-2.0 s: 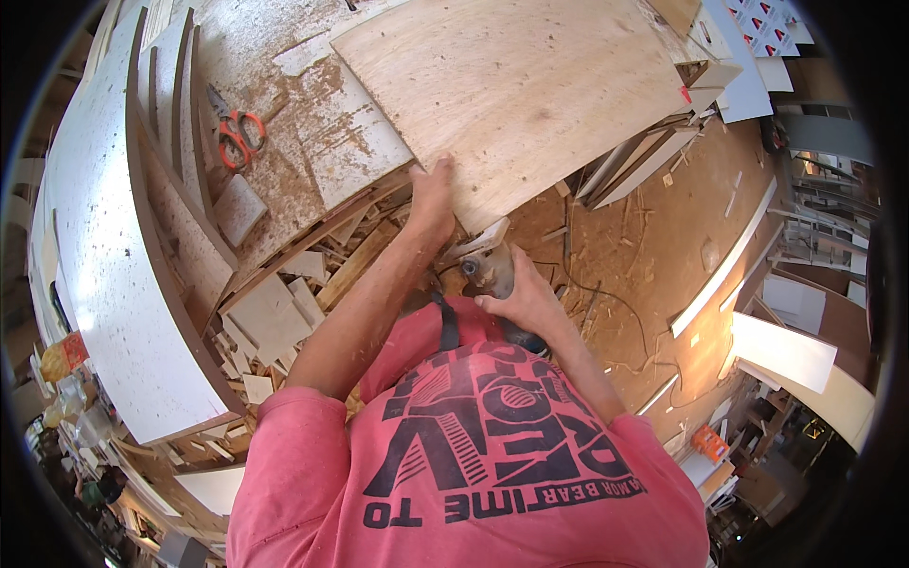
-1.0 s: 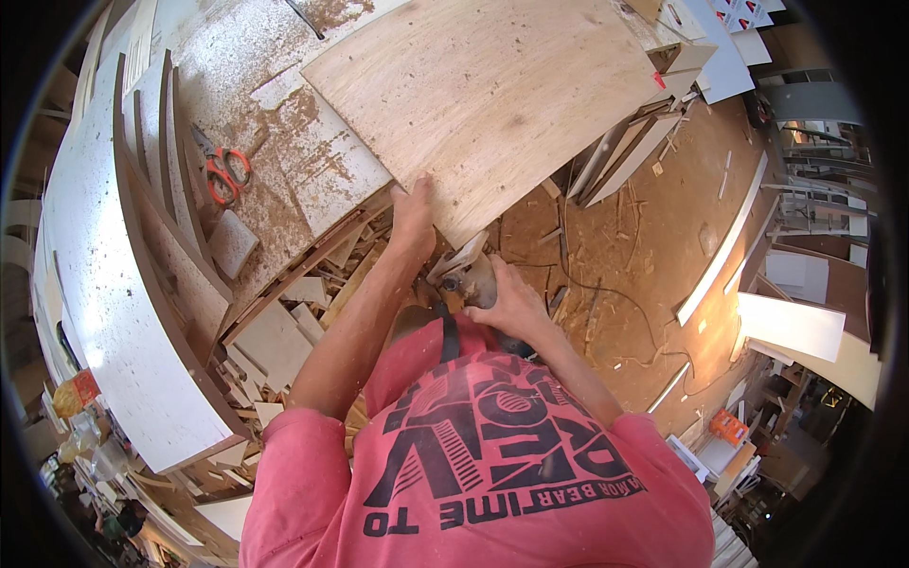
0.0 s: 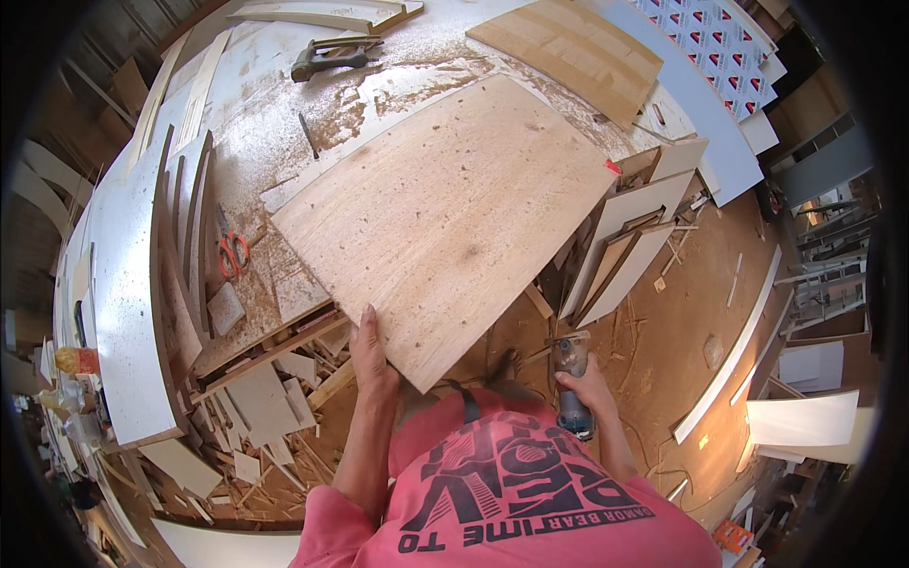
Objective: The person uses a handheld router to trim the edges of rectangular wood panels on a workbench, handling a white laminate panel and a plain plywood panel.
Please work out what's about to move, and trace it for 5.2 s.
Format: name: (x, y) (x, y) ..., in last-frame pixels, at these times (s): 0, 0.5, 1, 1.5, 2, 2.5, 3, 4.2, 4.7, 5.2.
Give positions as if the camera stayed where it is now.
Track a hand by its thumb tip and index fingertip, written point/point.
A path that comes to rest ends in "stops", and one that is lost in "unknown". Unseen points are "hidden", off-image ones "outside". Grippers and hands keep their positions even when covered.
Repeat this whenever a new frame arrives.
handheld trim router: (572, 381) (630, 342) (637, 322) (638, 292) (639, 292) (626, 304) (592, 321) (474, 363) (447, 370) (523, 385)
plywood panel with one white laminate face: (443, 220) (433, 227) (471, 177) (486, 184) (486, 191) (488, 189) (477, 192) (482, 195) (484, 192) (457, 162)
left hand: (369, 307)/(372, 300) (404, 358)/(408, 337) (551, 258)/(555, 261) (388, 278)/(375, 275) (406, 280)/(405, 284) (415, 275)/(414, 285) (429, 274)/(425, 283) (435, 276)/(432, 284) (435, 276)/(433, 282) (395, 246)/(396, 240)
right hand: (560, 377)/(582, 357) (620, 334)/(629, 316) (629, 318)/(635, 290) (628, 293)/(629, 257) (627, 295)/(630, 258) (612, 298)/(626, 271) (576, 316)/(595, 285) (453, 371)/(496, 331) (428, 388)/(468, 343) (505, 399)/(537, 352)

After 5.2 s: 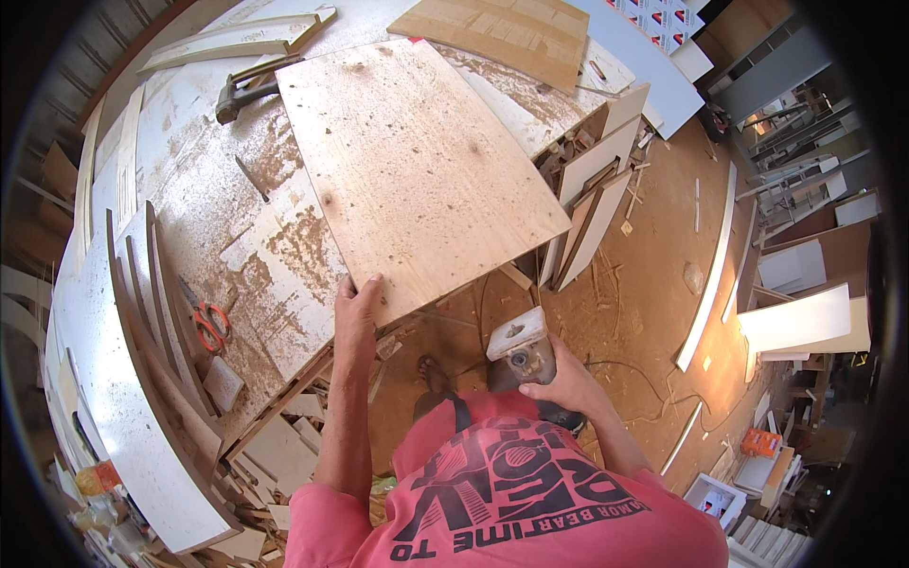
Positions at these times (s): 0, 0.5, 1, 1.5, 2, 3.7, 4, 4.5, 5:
handheld trim router: (537, 372) (594, 313) (609, 295) (608, 309) (602, 253) (583, 273) (554, 297) (575, 278) (557, 282)
plywood panel with one white laminate face: (412, 168) (367, 106) (456, 190) (418, 212) (424, 207) (418, 224) (405, 223) (404, 228) (411, 222)
left hand: (376, 275)/(374, 266) (303, 139)/(265, 137) (387, 391)/(401, 338) (350, 384)/(336, 350) (438, 213)/(414, 190) (454, 203)/(426, 182) (449, 203)/(426, 184) (286, 309)/(260, 297) (308, 312)/(282, 303)
right hand: (525, 391)/(540, 336) (583, 319)/(586, 277) (599, 288)/(602, 263) (613, 292)/(602, 283) (595, 249)/(590, 224) (571, 275)/(574, 240) (541, 301)/(548, 258) (561, 279)/(563, 248) (544, 286)/(547, 242)

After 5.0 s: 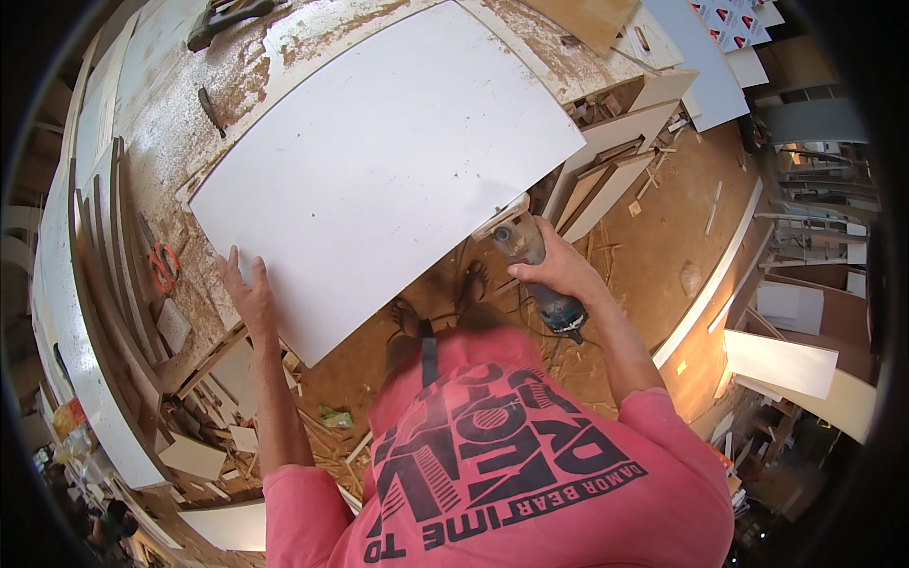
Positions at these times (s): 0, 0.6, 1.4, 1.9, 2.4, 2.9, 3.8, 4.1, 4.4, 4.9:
handheld trim router: (534, 267) (444, 333) (454, 334) (388, 385) (370, 394) (503, 380) (597, 313) (598, 301) (597, 283) (605, 273)
plywood panel with one white laminate face: (381, 168) (371, 171) (351, 194) (332, 221) (337, 211) (315, 210) (432, 152) (434, 160) (434, 160) (423, 160)
left hand: (256, 260)/(233, 246) (262, 256)/(235, 245) (284, 302)/(300, 312) (293, 299)/(312, 307) (294, 294)/(312, 293) (257, 300)/(281, 279) (497, 243)/(499, 235) (502, 273)/(501, 274) (328, 290)/(316, 282) (337, 278)/(335, 276)
right hand: (515, 271)/(534, 217) (422, 346)/(446, 284) (426, 341)/(449, 281) (368, 400)/(396, 339) (351, 413)/(381, 356) (489, 375)/(525, 336) (606, 294)/(587, 288) (597, 294)/(597, 267) (589, 277)/(593, 242) (594, 276)/(598, 234)

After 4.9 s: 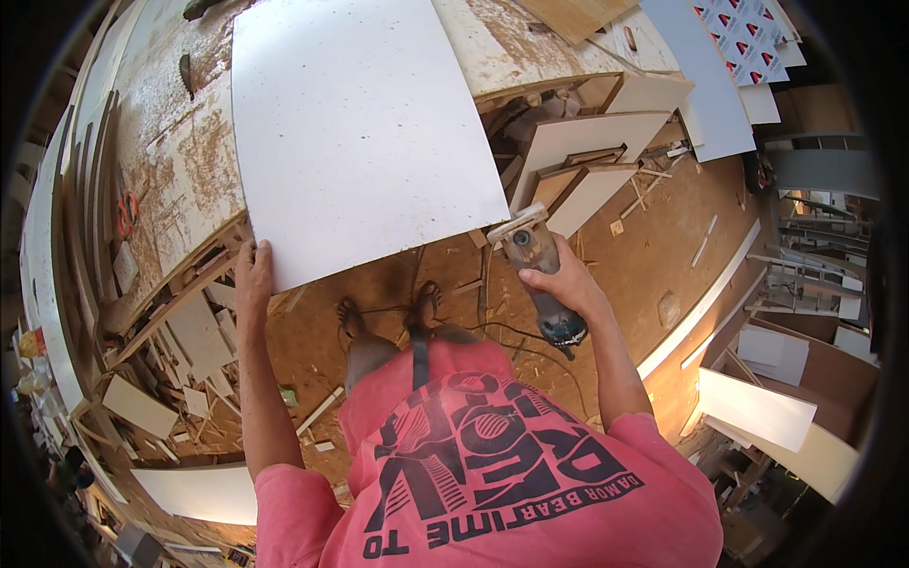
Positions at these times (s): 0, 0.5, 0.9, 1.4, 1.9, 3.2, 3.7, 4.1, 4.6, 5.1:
handheld trim router: (541, 275) (538, 278) (509, 285) (413, 321) (362, 341) (576, 258) (574, 232) (587, 243) (575, 229) (570, 224)
plywood panel with one white laminate face: (359, 135) (359, 138) (355, 136) (342, 136) (344, 131) (333, 142) (298, 211) (345, 157) (359, 132) (353, 136)
left hand: (262, 241)/(266, 241) (268, 245)/(272, 248) (283, 247)/(288, 251) (313, 247)/(313, 249) (314, 243)/(319, 246) (339, 258)/(335, 232) (358, 301)/(353, 280) (412, 230)/(417, 214) (387, 210)/(397, 205) (364, 225)/(375, 219)
right hand: (524, 275)/(542, 233) (517, 276)/(544, 238) (486, 280)/(524, 241) (390, 333)/(436, 279) (337, 357)/(386, 308) (570, 232)/(573, 216) (564, 210)/(568, 195) (577, 229)/(586, 211) (563, 226)/(573, 193) (556, 219)/(566, 186)

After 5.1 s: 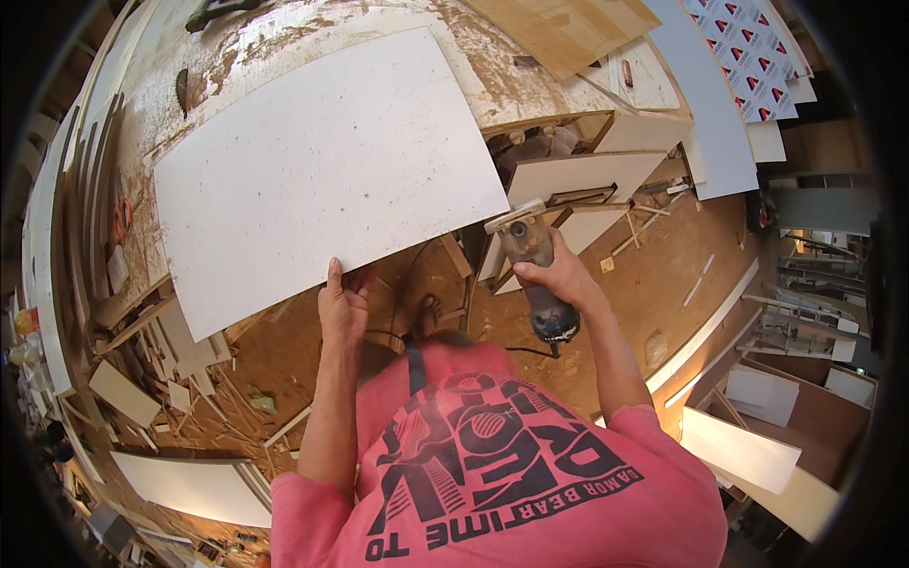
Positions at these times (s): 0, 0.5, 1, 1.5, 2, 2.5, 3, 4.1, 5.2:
handheld trim router: (537, 273) (536, 273) (532, 277) (502, 288) (478, 298) (483, 298) (414, 316) (275, 384) (295, 392)
plywood panel with one white laminate face: (324, 173) (321, 173) (314, 177) (308, 184) (288, 189) (299, 186) (297, 195) (283, 205) (255, 198)
left hand: (331, 260)/(345, 253) (339, 262)/(347, 255) (343, 261)/(354, 256) (350, 257)/(364, 255) (279, 295)/(292, 298) (193, 268)/(204, 272) (198, 274)/(211, 276) (217, 271)/(227, 269) (186, 286)/(207, 265)
right hand: (519, 268)/(539, 231) (515, 268)/(541, 234) (509, 270)/(545, 234) (476, 284)/(516, 243) (447, 293)/(492, 253) (457, 288)/(489, 249) (383, 313)/(427, 266) (255, 387)/(291, 342) (278, 401)/(307, 360)

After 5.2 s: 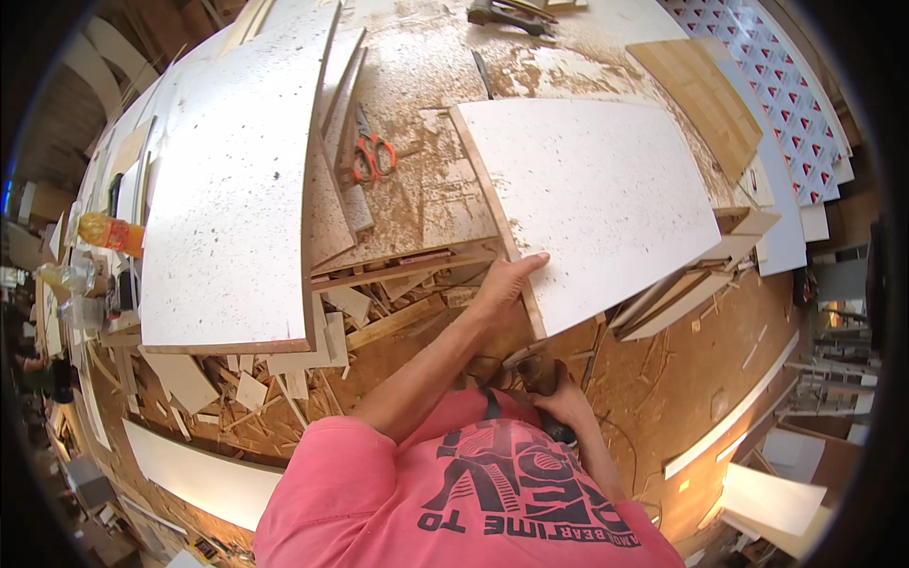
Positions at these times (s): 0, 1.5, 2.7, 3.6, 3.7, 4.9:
handheld trim router: (545, 390) (575, 359) (612, 377) (640, 449) (641, 448) (673, 429)
plywood panel with one white laminate face: (594, 206) (189, 187) (217, 122) stops
smaller white laminate panel: (679, 305) (679, 305) (679, 305) (679, 305) (685, 305) (706, 268)
left hand: (547, 257)/(546, 246) (158, 317)/(169, 295) (108, 270)/(117, 265) (694, 278)/(697, 266) (692, 290)/(695, 277) (700, 267)/(683, 246)
right hand: (530, 398)/(558, 362) (562, 357)/(585, 329) (619, 362)/(625, 358) (653, 447)/(642, 442) (652, 445)/(641, 440) (697, 420)/(687, 414)

